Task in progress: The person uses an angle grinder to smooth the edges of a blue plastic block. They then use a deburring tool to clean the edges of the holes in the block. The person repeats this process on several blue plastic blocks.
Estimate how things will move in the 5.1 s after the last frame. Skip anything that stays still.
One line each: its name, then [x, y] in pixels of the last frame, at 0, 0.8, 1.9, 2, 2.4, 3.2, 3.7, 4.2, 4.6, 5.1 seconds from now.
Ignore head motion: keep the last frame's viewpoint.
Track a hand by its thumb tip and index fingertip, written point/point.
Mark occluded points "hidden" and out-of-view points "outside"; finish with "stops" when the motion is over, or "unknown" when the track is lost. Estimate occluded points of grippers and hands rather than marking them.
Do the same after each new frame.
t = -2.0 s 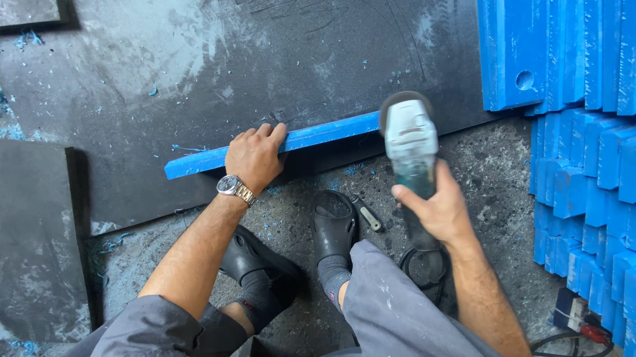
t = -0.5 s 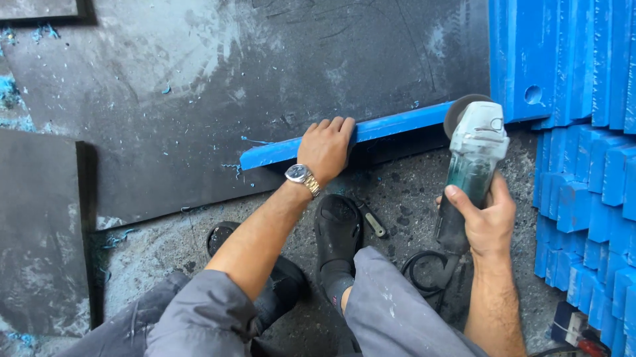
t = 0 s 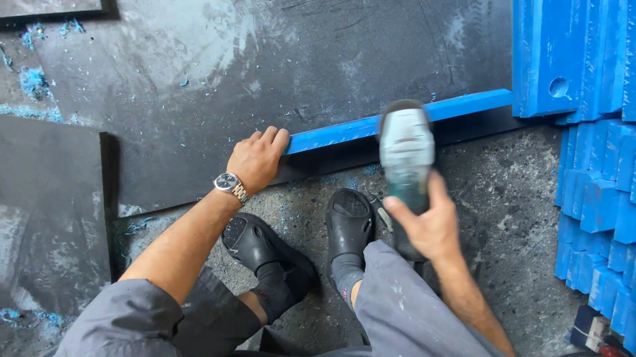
angle grinder: [407, 174] [360, 178] [397, 168] [350, 174] [381, 168] [337, 184] [328, 185] [307, 188] [310, 182] [430, 171]
blue plastic block: [378, 125] [381, 122] [374, 113] stops
left hand: [279, 154]/[280, 142] [281, 154]/[280, 137] [274, 149]/[271, 129] stops
right hand: [389, 200]/[413, 168] [355, 203]/[376, 162] [385, 192]/[397, 157] [349, 203]/[358, 160] [368, 199]/[380, 159] [340, 216]/[343, 167] [332, 218]/[333, 166] [313, 221]/[314, 168] [313, 215]/[314, 163] [416, 197]/[419, 174]

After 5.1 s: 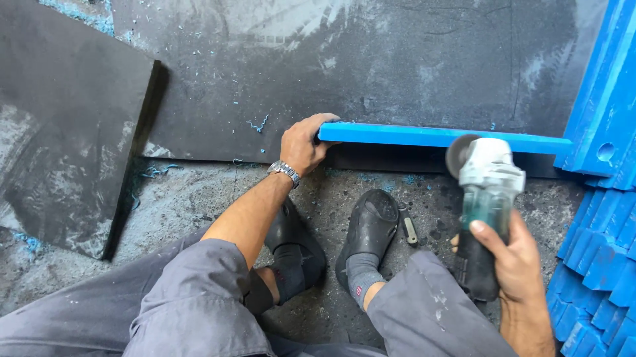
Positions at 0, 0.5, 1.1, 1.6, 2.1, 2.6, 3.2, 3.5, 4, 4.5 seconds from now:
angle grinder: [487, 208] [363, 189] [471, 209] [370, 183] [406, 188] [562, 215] [537, 216] [607, 230] [572, 245] outside
blue plastic block: [444, 138] [448, 141] [449, 139] [446, 140] [446, 140] [446, 147] [449, 148] [455, 144] [502, 23] outside
left hand: [332, 137]/[336, 117] [335, 138]/[335, 119] [338, 137]/[337, 118] [333, 137]/[334, 117] [336, 138]/[337, 119] [343, 142]/[344, 121] [364, 149]/[369, 132] [363, 143]/[364, 125] [379, 69]/[388, 27] [605, 210]/outside
right hand: [468, 228]/[471, 207] [360, 217]/[367, 168] [459, 225]/[459, 195] [365, 193]/[367, 176] [406, 200]/[403, 183] [550, 220]/[543, 210] [532, 219]/[524, 208] [607, 232]/[584, 217] [557, 254]/[540, 231] [617, 348]/[632, 290]

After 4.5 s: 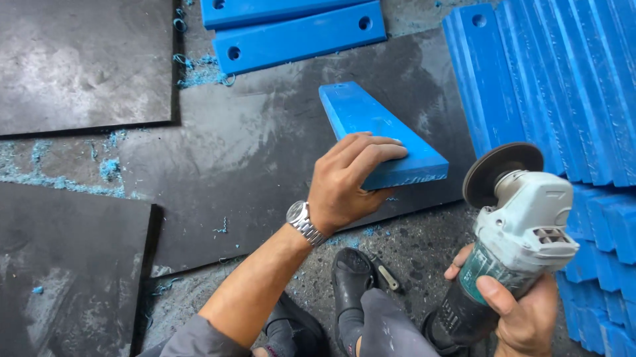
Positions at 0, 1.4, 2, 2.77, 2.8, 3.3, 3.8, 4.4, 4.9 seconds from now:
angle grinder: [502, 256] [498, 252] [451, 261] [484, 258] [479, 259] [530, 270] [469, 304] [472, 314] [529, 289]
blue plastic block: [376, 129] [385, 126] [378, 126] [373, 126] [373, 125] [381, 127] [385, 140] [387, 144] [379, 146]
left hand: [391, 184]/[400, 152] [411, 174]/[421, 143] [414, 173]/[418, 141] [420, 186]/[423, 148] [420, 187]/[423, 148] [422, 185]/[427, 150] [427, 198]/[434, 164] [428, 205]/[432, 168] [417, 207]/[435, 186]
right hand: [480, 282]/[484, 234] [459, 277]/[468, 244] [428, 293]/[438, 251] [448, 290]/[462, 240] [444, 294]/[456, 245] [505, 301]/[517, 253] [457, 342]/[456, 299] outside/[466, 304] [531, 306]/[511, 282]

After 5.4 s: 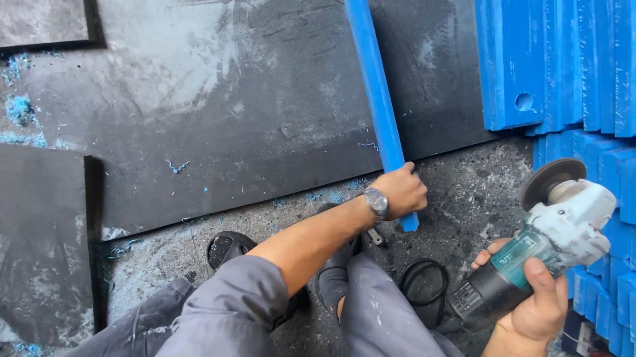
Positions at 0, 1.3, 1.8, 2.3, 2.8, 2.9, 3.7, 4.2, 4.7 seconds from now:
angle grinder: [534, 248] [466, 188] [478, 175] [462, 173] [421, 185] [456, 178] [457, 169] [386, 183] [359, 187]
blue plastic block: [380, 104] [333, 150] [340, 156] [336, 155] [334, 154] [334, 154] [370, 139] [383, 131] [386, 124]
left hand: [411, 203]/[405, 202] [305, 167]/[301, 152] [281, 172]/[281, 163] [281, 168]/[280, 160] [280, 168]/[280, 161] [282, 168]/[280, 163] [292, 168]/[296, 151] [283, 172]/[289, 154] [284, 169]/[290, 150]
right hand: [533, 268]/[515, 248] [450, 194]/[458, 181] [463, 175]/[470, 164] [444, 176]/[450, 166] [406, 193]/[410, 178] [442, 180]/[443, 175] [448, 176]/[448, 166] [373, 197]/[381, 179] [353, 205]/[360, 181]

